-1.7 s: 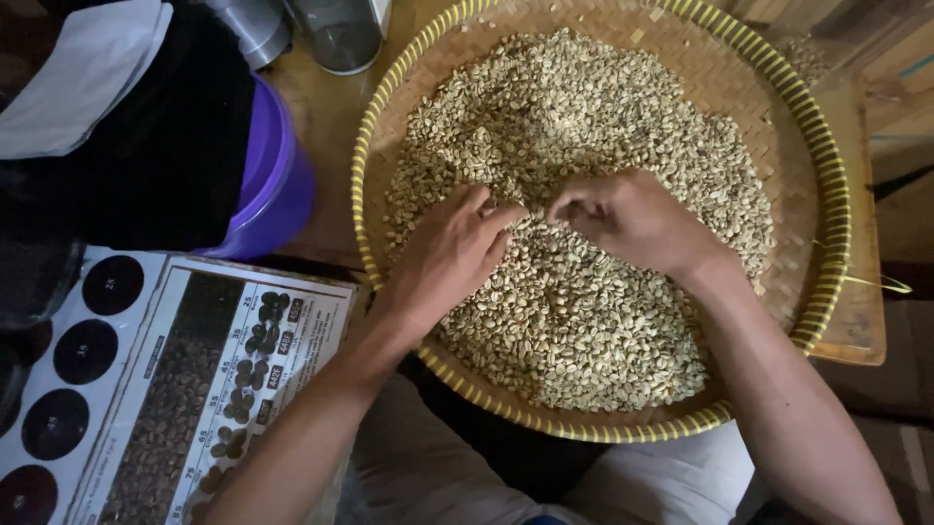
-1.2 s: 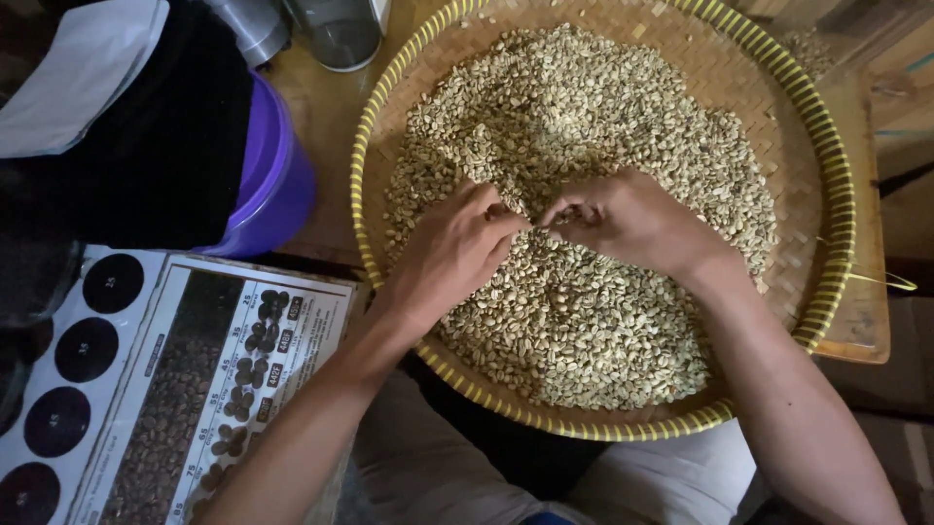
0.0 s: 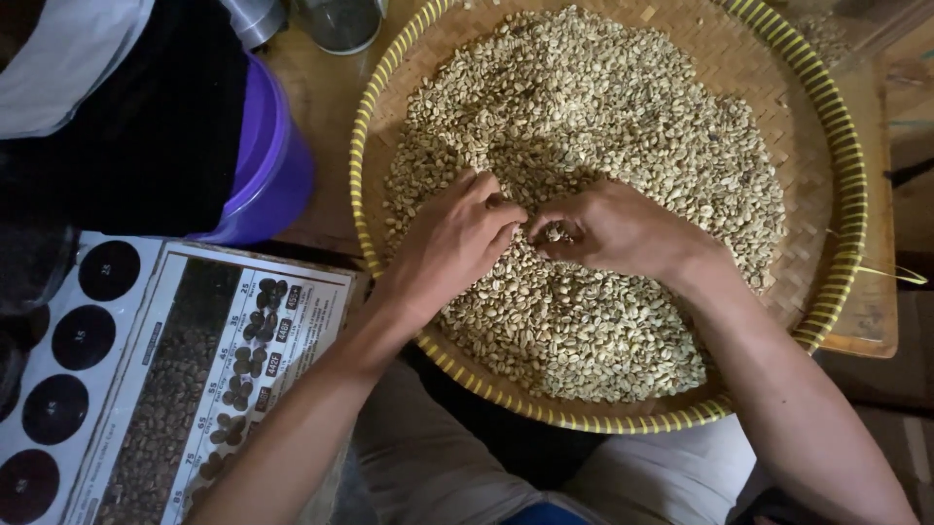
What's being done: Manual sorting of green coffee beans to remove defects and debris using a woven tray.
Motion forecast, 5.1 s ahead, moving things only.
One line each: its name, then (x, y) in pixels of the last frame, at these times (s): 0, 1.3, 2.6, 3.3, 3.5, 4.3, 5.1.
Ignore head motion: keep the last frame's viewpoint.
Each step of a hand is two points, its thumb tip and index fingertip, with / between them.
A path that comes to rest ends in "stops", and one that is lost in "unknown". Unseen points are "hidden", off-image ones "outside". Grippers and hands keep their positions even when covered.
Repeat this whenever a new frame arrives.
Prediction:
left hand: (505, 223)/(510, 221) (511, 223)/(510, 223) (504, 222)/(508, 211) (485, 217)/(508, 218) (484, 216)/(507, 218) (486, 221)/(504, 216) (491, 222)/(504, 217)
right hand: (550, 253)/(532, 224) (587, 188)/(577, 219) (556, 249)/(536, 223) (540, 275)/(517, 264) (547, 279)/(522, 265) (528, 290)/(517, 254) (533, 287)/(534, 262)

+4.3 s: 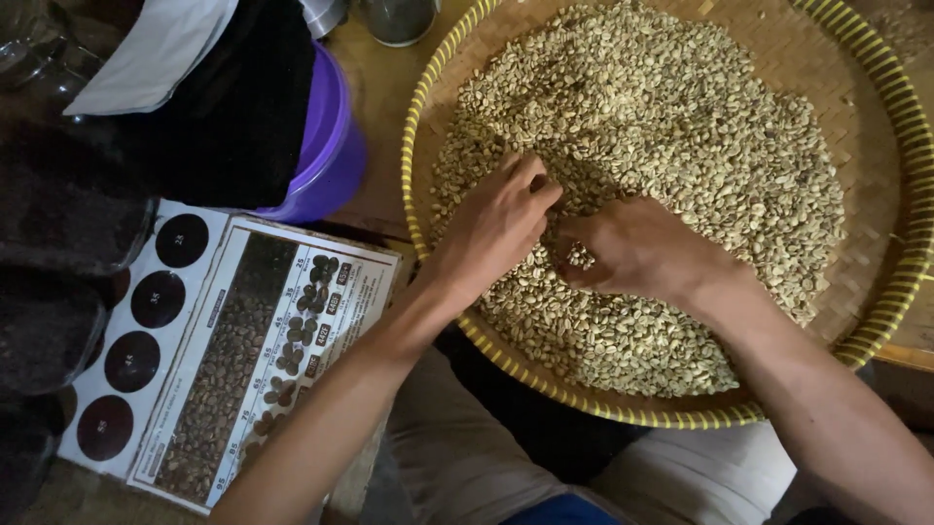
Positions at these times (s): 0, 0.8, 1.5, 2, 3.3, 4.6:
left hand: (534, 208)/(552, 203) (538, 209)/(552, 204) (553, 206)/(559, 214) (542, 215)/(563, 215) (555, 224)/(557, 226) (559, 223)/(554, 220)
right hand: (574, 276)/(564, 241) (579, 274)/(581, 250) (653, 129)/(648, 153) (621, 184)/(617, 187) (605, 244)/(592, 218) (618, 229)/(586, 234)

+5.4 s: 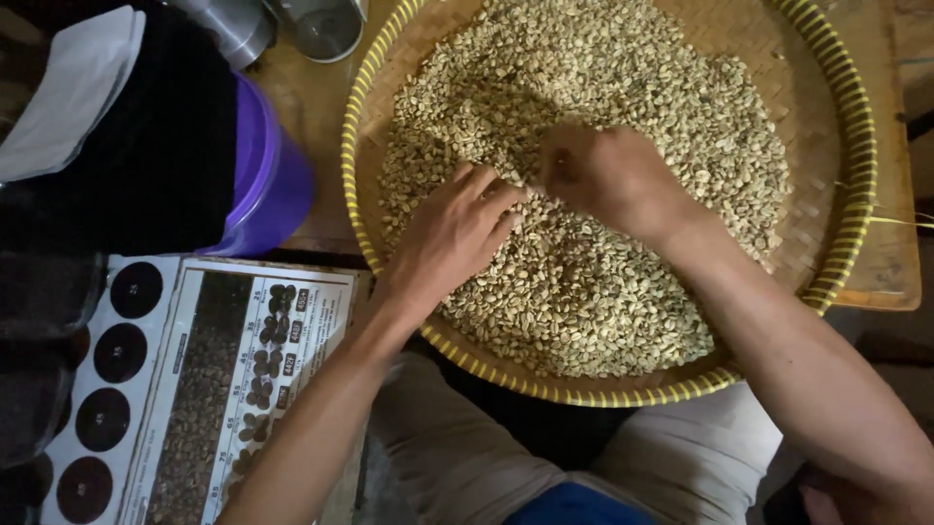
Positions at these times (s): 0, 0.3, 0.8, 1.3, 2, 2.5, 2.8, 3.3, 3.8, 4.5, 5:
left hand: (507, 213)/(515, 199) (511, 216)/(522, 195) (482, 200)/(502, 192) (488, 202)/(504, 196) (498, 215)/(506, 207) (486, 217)/(508, 210) (485, 212)/(500, 205) (489, 209)/(501, 206) (491, 205)/(493, 200) (507, 219)/(510, 205) (491, 205)/(491, 199)
right hand: (553, 186)/(547, 167) (566, 159)/(566, 162) (554, 201)/(533, 177) (567, 176)/(548, 165) (561, 183)/(542, 161) (579, 185)/(566, 168) (553, 202)/(541, 183) (569, 196)/(537, 172) (567, 198)/(542, 169) (555, 250)/(532, 214) (562, 212)/(544, 182)

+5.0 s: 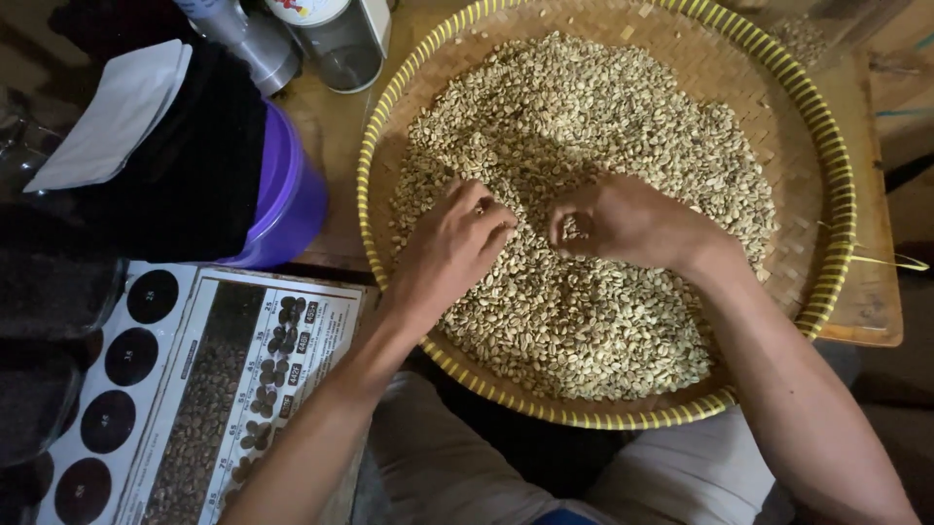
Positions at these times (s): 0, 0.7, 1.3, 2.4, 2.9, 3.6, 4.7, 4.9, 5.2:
left hand: (499, 232)/(499, 226) (513, 248)/(511, 249) (510, 248)/(507, 249) (511, 249)/(506, 249) (510, 248)/(507, 247) (513, 249)/(513, 247) (506, 232)/(504, 229) (503, 234)/(511, 220) (508, 238)/(511, 228)
right hand: (566, 241)/(550, 212) (568, 248)/(546, 223) (567, 257)/(545, 244) (559, 272)/(540, 248) (564, 275)/(546, 257) (572, 205)/(558, 207) (573, 200)/(567, 182) (563, 211)/(548, 199) (552, 222)/(537, 204)

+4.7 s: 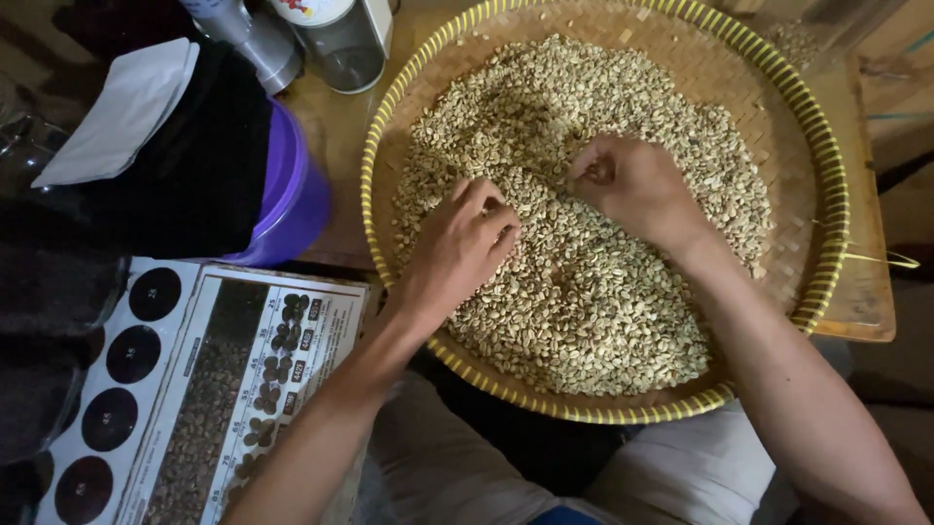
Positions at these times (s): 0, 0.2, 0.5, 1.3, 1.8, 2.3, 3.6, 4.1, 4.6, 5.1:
left hand: (508, 230)/(506, 227) (506, 232)/(514, 218) (511, 236)/(513, 226) (500, 235)/(512, 227) (512, 223)/(508, 203) (498, 220)/(509, 205) (489, 220)/(504, 200) (475, 214)/(491, 202) (479, 217)/(494, 210) (484, 213)/(496, 203)
right hand: (575, 199)/(570, 181) (566, 210)/(551, 198) (555, 220)/(541, 202) (580, 198)/(573, 172) (587, 187)/(573, 153) (559, 222)/(546, 198) (566, 198)/(545, 169) (551, 239)/(530, 216) (555, 209)/(539, 200) (532, 252)/(512, 243)

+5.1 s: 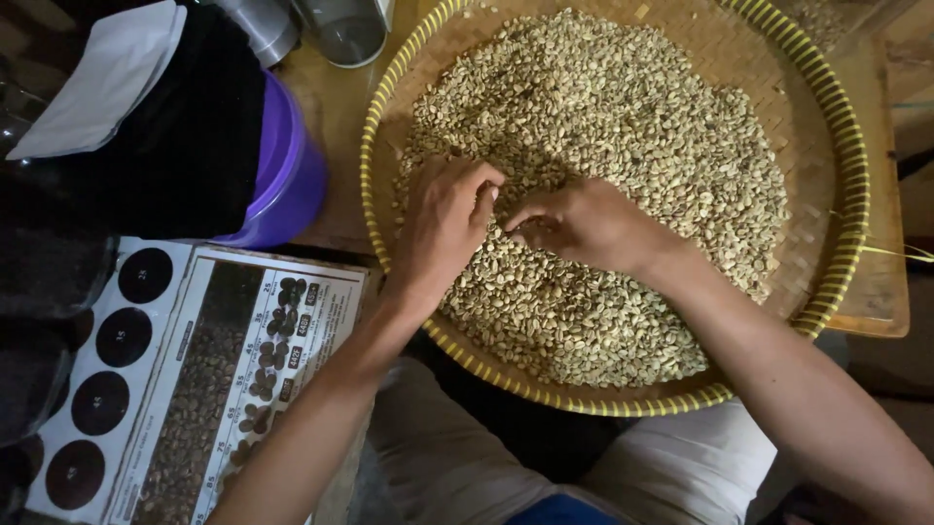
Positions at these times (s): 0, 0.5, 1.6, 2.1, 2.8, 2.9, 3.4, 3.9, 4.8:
green coffee bean: hidden hidden (525, 202) (532, 190) (541, 173) (539, 174) (539, 176) (530, 191) hidden
left hand: (486, 193)/(499, 183) (488, 193)/(499, 183) (513, 203)/(514, 192) (499, 206)/(505, 198) (496, 215)/(499, 210) (496, 217)/(499, 212) (501, 212)/(501, 208) (520, 192)/(518, 186) (493, 192)/(512, 184)
right hand: (536, 234)/(515, 225) (528, 237)/(509, 225) (538, 202)/(534, 203) (567, 150)/(564, 181) (563, 165)/(545, 181) (561, 165)/(541, 177) (559, 174)/(539, 181) (542, 196)/(531, 206) (571, 165)/(545, 183)

